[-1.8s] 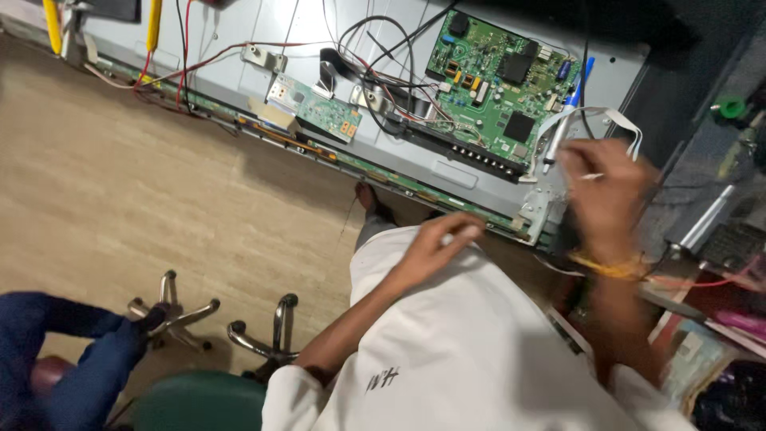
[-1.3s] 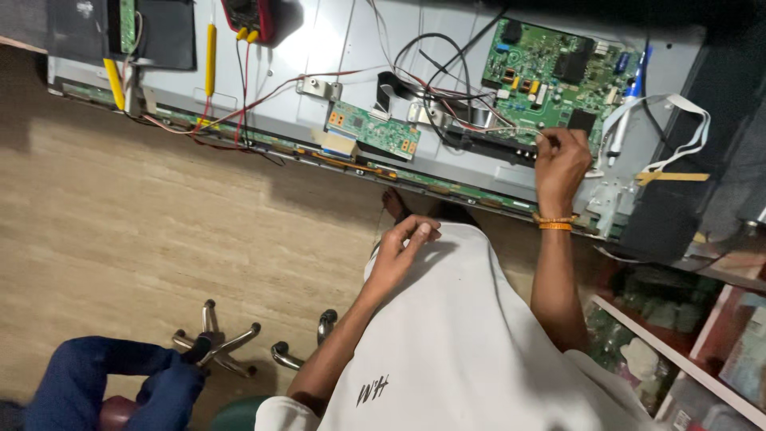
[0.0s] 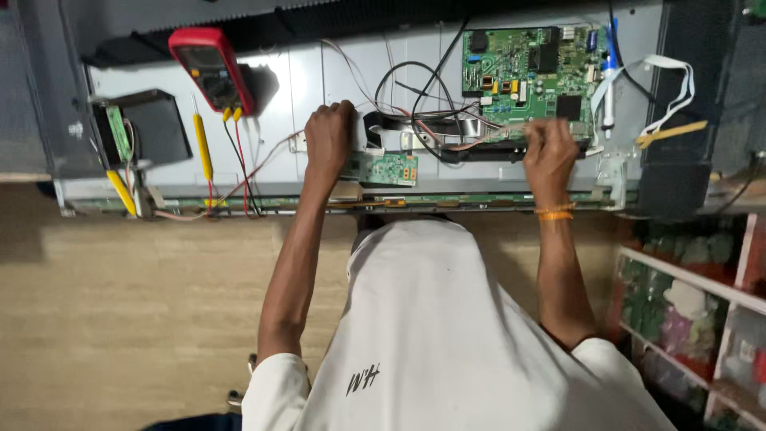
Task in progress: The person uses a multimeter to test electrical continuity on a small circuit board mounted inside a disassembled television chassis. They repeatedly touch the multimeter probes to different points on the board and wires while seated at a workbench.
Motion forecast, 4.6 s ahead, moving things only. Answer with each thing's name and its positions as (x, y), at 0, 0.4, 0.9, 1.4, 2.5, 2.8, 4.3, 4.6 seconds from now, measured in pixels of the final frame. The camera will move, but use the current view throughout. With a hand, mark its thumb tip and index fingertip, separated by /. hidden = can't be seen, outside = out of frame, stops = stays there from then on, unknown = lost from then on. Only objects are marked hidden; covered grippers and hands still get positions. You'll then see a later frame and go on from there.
red and white wire with white connector: (365, 108) (288, 77) (243, 89) (249, 93) (231, 109) (237, 107) (120, 247) (131, 269)
left hand: (342, 114)/(343, 115) (297, 93)/(298, 89) (246, 93)/(247, 86) (275, 104)/(272, 77) (333, 107)/(345, 89) (339, 108)/(348, 92) (239, 232)/(248, 222) (187, 229)/(195, 215)
right hand: (536, 122)/(539, 122) (494, 133)/(502, 123) (451, 124)/(448, 111) (439, 122)/(450, 115) (450, 109)/(454, 111) (449, 117)/(457, 118) (178, 173)/(181, 156) (170, 193)/(170, 180)

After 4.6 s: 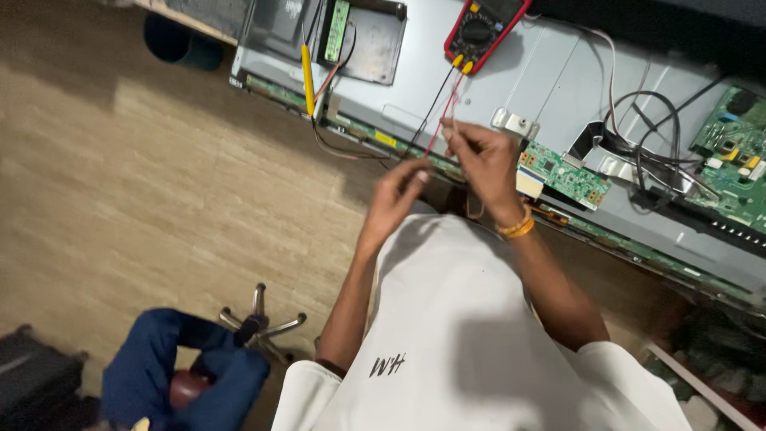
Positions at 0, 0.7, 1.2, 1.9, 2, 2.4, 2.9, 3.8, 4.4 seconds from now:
red and white wire with white connector: (469, 204) (382, 139) (400, 114) (414, 118) (414, 119) (414, 125) (407, 169) (447, 160) (445, 179)
left hand: (427, 173)/(431, 161) (394, 100)/(401, 101) (393, 101)/(400, 99) (412, 101)/(419, 104) (417, 106)/(418, 106) (412, 107)/(417, 108) (355, 89)/(354, 94) (431, 97)/(445, 102) (416, 171)/(426, 168)
right hand: (447, 131)/(444, 118) (394, 125)/(398, 102) (418, 109)/(419, 102) (432, 98)/(438, 90) (430, 99)/(435, 90) (433, 106)/(436, 99) (490, 130)/(495, 121) (446, 133)/(434, 124) (509, 89)/(494, 86)

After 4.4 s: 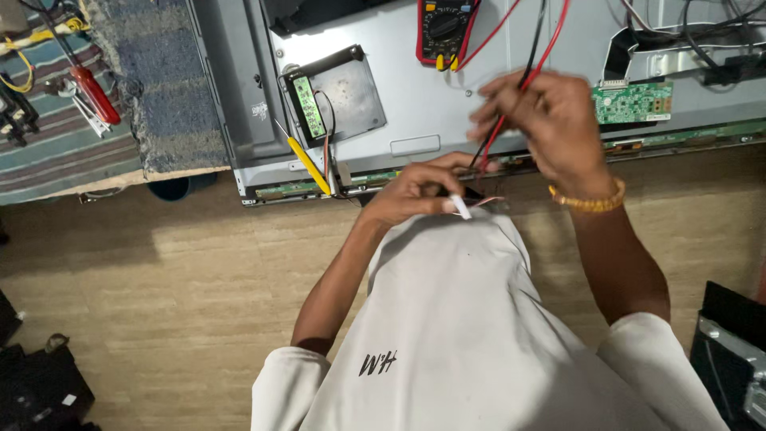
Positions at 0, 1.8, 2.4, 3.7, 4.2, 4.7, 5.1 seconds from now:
red and white wire with white connector: (485, 201) (474, 160) (473, 148) (442, 166) (453, 170) (456, 167) (451, 162)
yellow probe with red lead: hidden (429, 132) (533, 92) hidden hidden hidden hidden
yellow probe with black lead: (309, 165) hidden (620, 28) (455, 90) (436, 81) (438, 81) (443, 89)
left hand: (453, 207)/(460, 199) (399, 113)/(406, 108) (390, 108)/(396, 105) (434, 117)/(426, 127) (424, 144)/(427, 111) (435, 98)/(429, 83) (446, 23)/(433, 1)
right hand: (506, 93)/(487, 94) outside (572, 50)/(553, 63) (437, 115)/(442, 107) (434, 102)/(444, 96) (445, 100)/(447, 90) (439, 101)/(448, 91)

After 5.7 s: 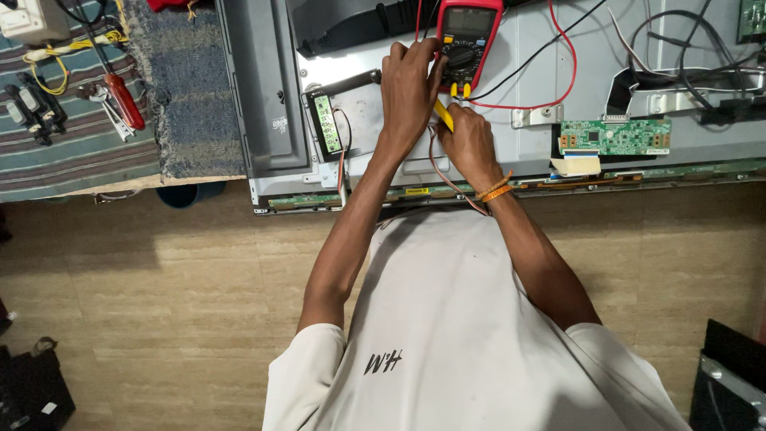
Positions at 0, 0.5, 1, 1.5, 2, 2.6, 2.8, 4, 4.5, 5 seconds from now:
red and white wire with white connector: (451, 183) (452, 183) (450, 193) (451, 195) (448, 195) (448, 195) (449, 195) (410, 196) stops
yellow probe with red lead: hidden hidden (476, 158) (464, 112) (450, 108) (445, 107) (444, 107) (441, 92) (446, 109) (447, 103)
yellow probe with black lead: (444, 114) (443, 107) (503, 92) (537, 81) (525, 70) (519, 66) (515, 66) (482, 95) (610, 116) (485, 196)
left hand: (445, 59)/(439, 48) (429, 140)/(426, 127) (433, 170)/(436, 144) (436, 169)/(433, 135) (446, 159)/(431, 130) (447, 159)/(432, 130) (447, 159)/(433, 130) (455, 128)/(426, 85) (445, 123)/(437, 101) (444, 117)/(438, 99)
right hand: (439, 128)/(450, 119) (439, 127)/(448, 122) (477, 107)/(465, 119) (517, 79)/(494, 94) (496, 70)/(481, 85) (491, 66)/(476, 82) (487, 67)/(473, 83) (449, 98)/(443, 85) (594, 114)/(560, 122) (448, 207)/(453, 204)

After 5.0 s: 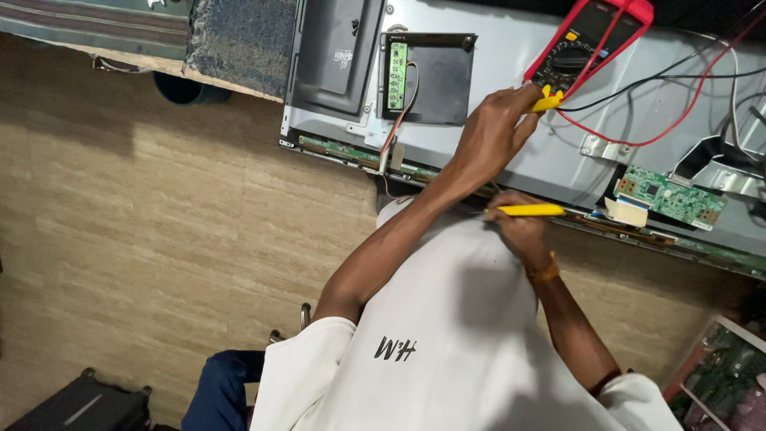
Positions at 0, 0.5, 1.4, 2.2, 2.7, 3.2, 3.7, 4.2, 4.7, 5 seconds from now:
red and white wire with white connector: (494, 188) (494, 188) (494, 188) (483, 196) (474, 191) (445, 165) (448, 162) stops
yellow probe with red lead: (545, 104) (519, 87) (474, 121) (412, 162) (388, 172) (384, 137) (397, 105) (398, 101) stops
yellow probe with black lead: (530, 210) (576, 189) (528, 54) (487, 191) (500, 175) (457, 86) (466, 83) stops
left hand: (534, 117)/(537, 96) (519, 100)/(516, 87) (480, 129)/(480, 108) (421, 160)/(424, 158) (398, 170)/(402, 169) (393, 131)/(397, 125) (407, 104)/(402, 93) (409, 99)/(402, 90) stops
right hand: (488, 208)/(493, 206) (580, 166)/(568, 177) (528, 45)/(529, 42) (482, 211)/(478, 201) (475, 193)/(486, 184) (443, 103)/(450, 92) stops

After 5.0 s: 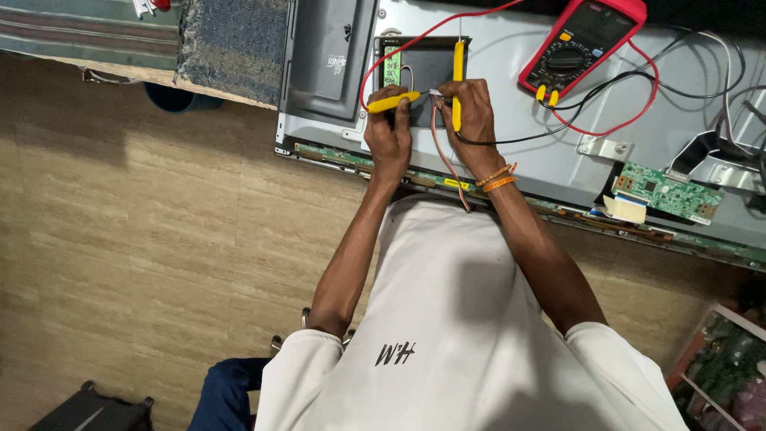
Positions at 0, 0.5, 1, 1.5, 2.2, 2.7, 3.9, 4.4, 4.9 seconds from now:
yellow probe with red lead: (393, 102) (399, 99) (394, 98) (414, 108) (409, 111) stops
yellow probe with black lead: (457, 86) (455, 88) (456, 86) (459, 87) (463, 81) (457, 84) (454, 118) stops
left hand: (405, 100)/(398, 92) (411, 97)/(407, 88) (406, 96)/(399, 88) (429, 102)/(419, 91) (424, 107)/(414, 96) (422, 106)/(416, 96) (418, 106)/(411, 96) stops
right hand: (439, 103)/(446, 92) (439, 105)/(446, 93) (440, 103)/(445, 93) (443, 99)/(445, 89) (445, 74)/(448, 71) (437, 79)/(439, 74) (447, 121)/(442, 104) stops

